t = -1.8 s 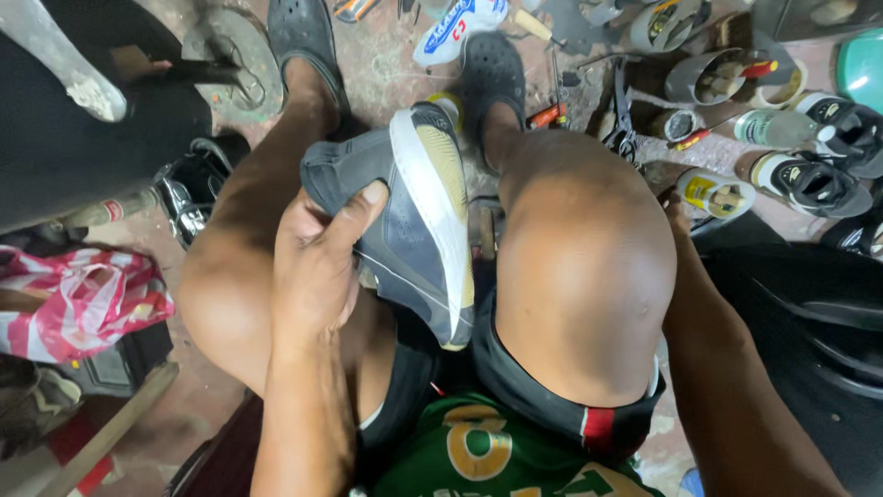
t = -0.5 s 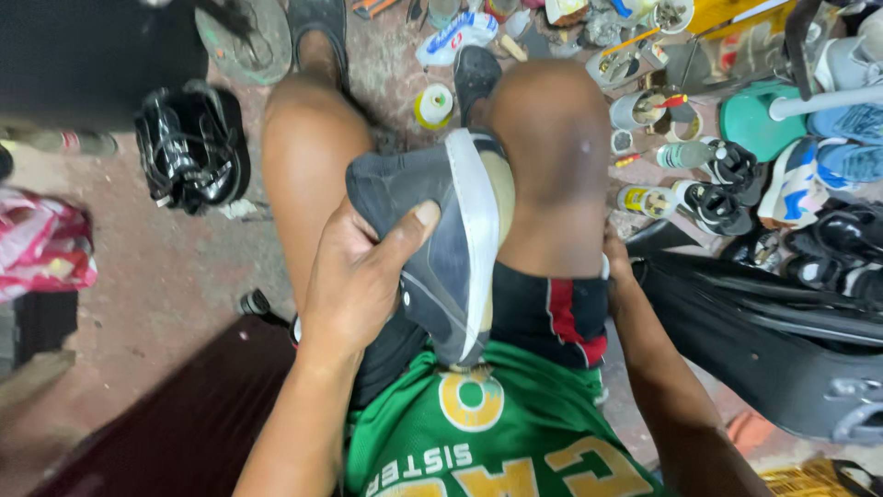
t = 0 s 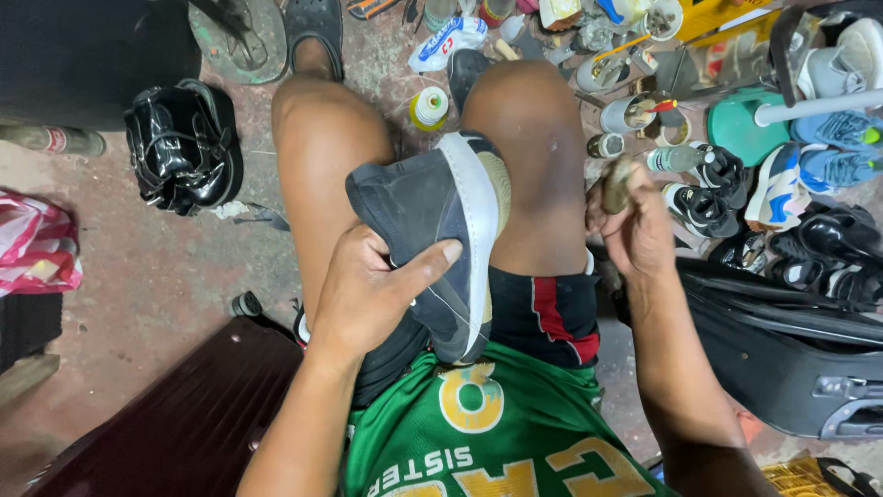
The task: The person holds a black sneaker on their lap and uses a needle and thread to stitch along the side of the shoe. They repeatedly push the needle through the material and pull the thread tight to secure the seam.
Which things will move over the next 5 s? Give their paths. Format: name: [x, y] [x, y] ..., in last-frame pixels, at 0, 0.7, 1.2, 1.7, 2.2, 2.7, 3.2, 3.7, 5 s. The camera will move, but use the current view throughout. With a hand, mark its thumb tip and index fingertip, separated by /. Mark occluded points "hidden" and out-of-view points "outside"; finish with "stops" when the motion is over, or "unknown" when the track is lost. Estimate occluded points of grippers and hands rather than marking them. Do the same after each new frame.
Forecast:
wooden-handled stitching awl: [617, 186] [537, 239] [524, 235] [554, 251] [562, 261] [577, 235] [539, 266] [527, 245] [546, 229]
left hand: [450, 250]/[453, 236] [448, 231]/[452, 220] [451, 233]/[454, 222] [453, 235]/[457, 226] [454, 237]/[454, 220] [438, 235]/[444, 200] [437, 235]/[445, 212] [447, 233]/[455, 210] [451, 234]/[461, 212]
right hand: [637, 177]/[611, 176] [532, 242]/[512, 218] [518, 241]/[497, 215] [532, 272]/[526, 230] [540, 262]/[527, 230] [547, 247]/[552, 204] [536, 274]/[539, 252] [521, 253]/[512, 235] [513, 243]/[523, 236]

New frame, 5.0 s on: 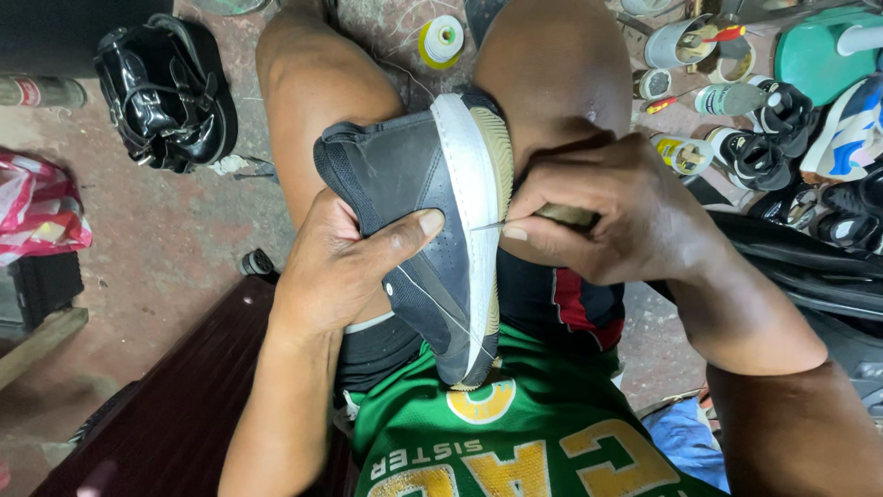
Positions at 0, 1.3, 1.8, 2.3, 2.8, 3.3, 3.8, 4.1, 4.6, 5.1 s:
wooden-handled stitching awl: [549, 217] [544, 228] [547, 223] [546, 223] [542, 225] [539, 227] [532, 224] [552, 221] [550, 208] [552, 200]
right hand: [508, 233]/[520, 225] [502, 240]/[530, 236] [505, 241]/[533, 238] [506, 233]/[532, 229] [524, 225]/[514, 208] [518, 232]/[506, 212] [520, 236]/[510, 212] [519, 221]/[524, 220] [502, 221]/[537, 219] [504, 222]/[542, 219]

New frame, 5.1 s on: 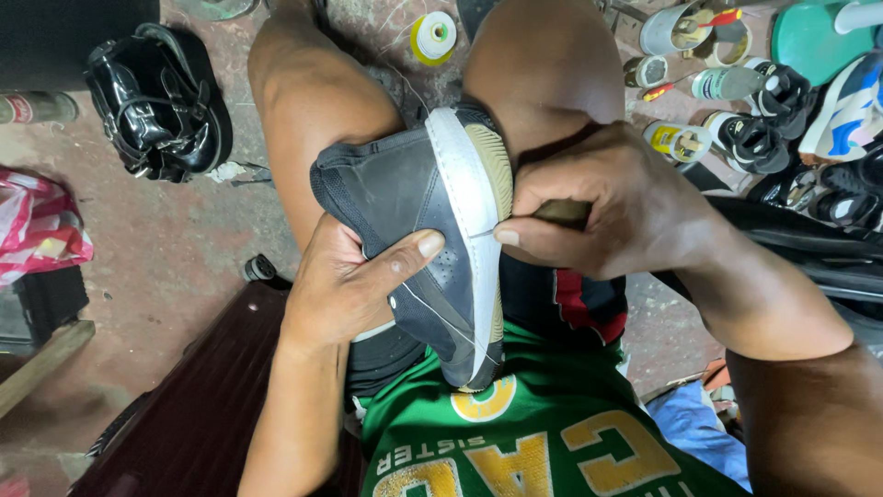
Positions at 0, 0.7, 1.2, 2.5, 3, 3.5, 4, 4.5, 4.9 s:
wooden-handled stitching awl: [548, 214] [550, 230] [549, 229] [540, 227] [547, 221] [576, 228] [532, 227] [525, 223] [513, 217]
right hand: [502, 237]/[538, 233] [511, 241]/[549, 236] [505, 235]/[537, 234] [499, 240]/[569, 247] [500, 236]/[551, 246] [535, 226]/[520, 207] [521, 231]/[502, 212] [522, 231]/[500, 209] [514, 232]/[509, 221]

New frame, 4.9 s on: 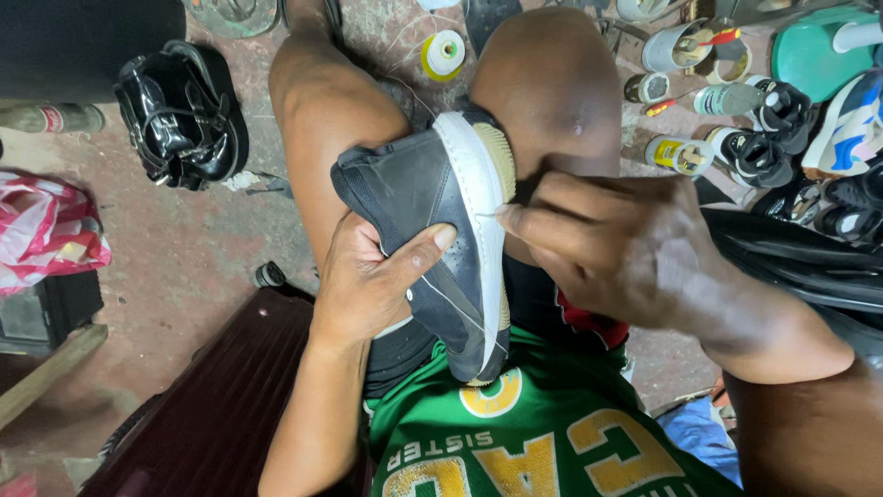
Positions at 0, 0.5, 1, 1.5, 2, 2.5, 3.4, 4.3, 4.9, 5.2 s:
wooden-handled stitching awl: [521, 218] [552, 210] [551, 209] [557, 206] [560, 226] [556, 226] [553, 215] [546, 221] [554, 216] [553, 213]
left hand: [447, 236]/[450, 199] [447, 238]/[451, 207] [446, 239]/[455, 203] [446, 241]/[452, 202] [448, 240]/[456, 206] [446, 241]/[455, 206] [446, 240]/[452, 203] [454, 240]/[461, 221] [455, 242]/[459, 209] [452, 239]/[463, 211]
right hand: [522, 232]/[518, 222] [520, 219]/[543, 210] [507, 226]/[542, 214] [516, 225]/[537, 216] [517, 230]/[545, 228] [518, 231]/[549, 225] [511, 223]/[544, 219] [499, 234]/[530, 236] [509, 233]/[538, 237] [509, 225]/[533, 224]

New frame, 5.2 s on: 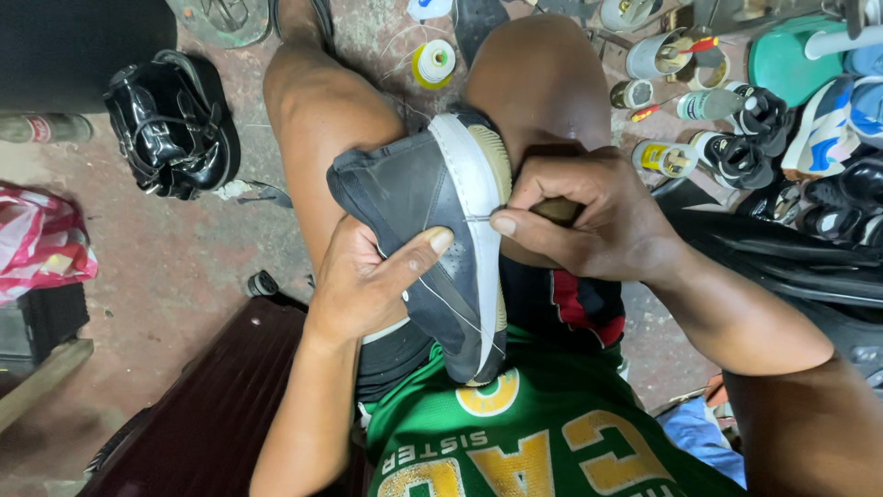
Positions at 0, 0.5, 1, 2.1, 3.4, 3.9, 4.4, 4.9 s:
black sneaker with white sole: [433, 236] [433, 239] [430, 225] [427, 221] [426, 217] [426, 217] [429, 224] [432, 222]
wooden-handled stitching awl: [544, 211] [583, 230] [543, 212] [543, 208] [543, 198] [547, 193] [589, 207] [549, 207]
left hand: [445, 239]/[455, 211] [441, 239]/[447, 205] [444, 235]/[447, 205] [442, 234]/[445, 214] [445, 234]/[447, 201] [444, 235]/[443, 195] [446, 235]/[434, 174] [451, 238]/[440, 179]
right hand: [501, 224]/[525, 223] [539, 223]/[528, 200] [531, 213]/[504, 193] [523, 204]/[533, 206] [498, 212]/[518, 212] [502, 209]/[521, 210] [543, 204]/[534, 184] [530, 205]/[510, 189]

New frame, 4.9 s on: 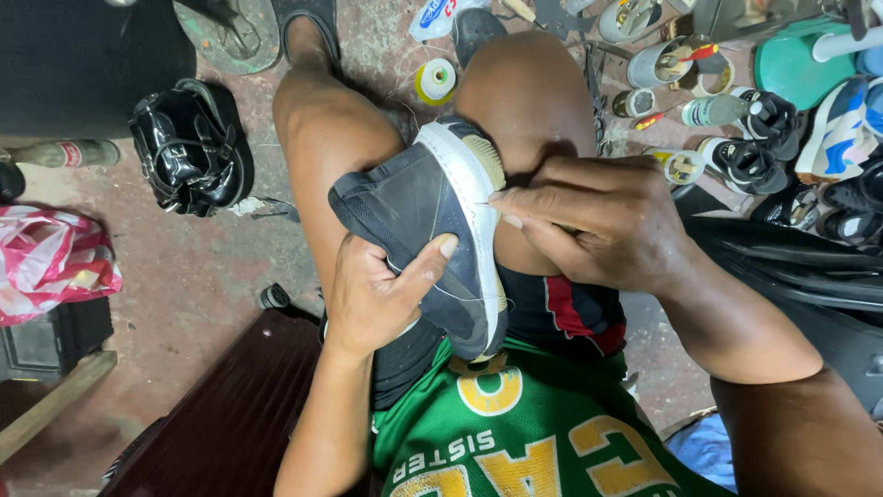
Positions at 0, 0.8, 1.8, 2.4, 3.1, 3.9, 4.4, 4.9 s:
wooden-handled stitching awl: [541, 215] [518, 211] [540, 197] [572, 202] [541, 210] [539, 181] [538, 186] [527, 197]
left hand: [448, 247]/[435, 191] [451, 249]/[436, 196] [451, 250]/[433, 188] [449, 246]/[446, 219] [448, 252]/[433, 197] [448, 245]/[439, 195] [450, 253]/[445, 206] [449, 253]/[449, 221]
right hand: [523, 214]/[502, 198] [527, 210]/[510, 206] [498, 216]/[524, 213] [524, 205]/[511, 182] [521, 208]/[498, 191] [514, 198]/[519, 185] [502, 205]/[534, 194] [482, 208]/[532, 189]

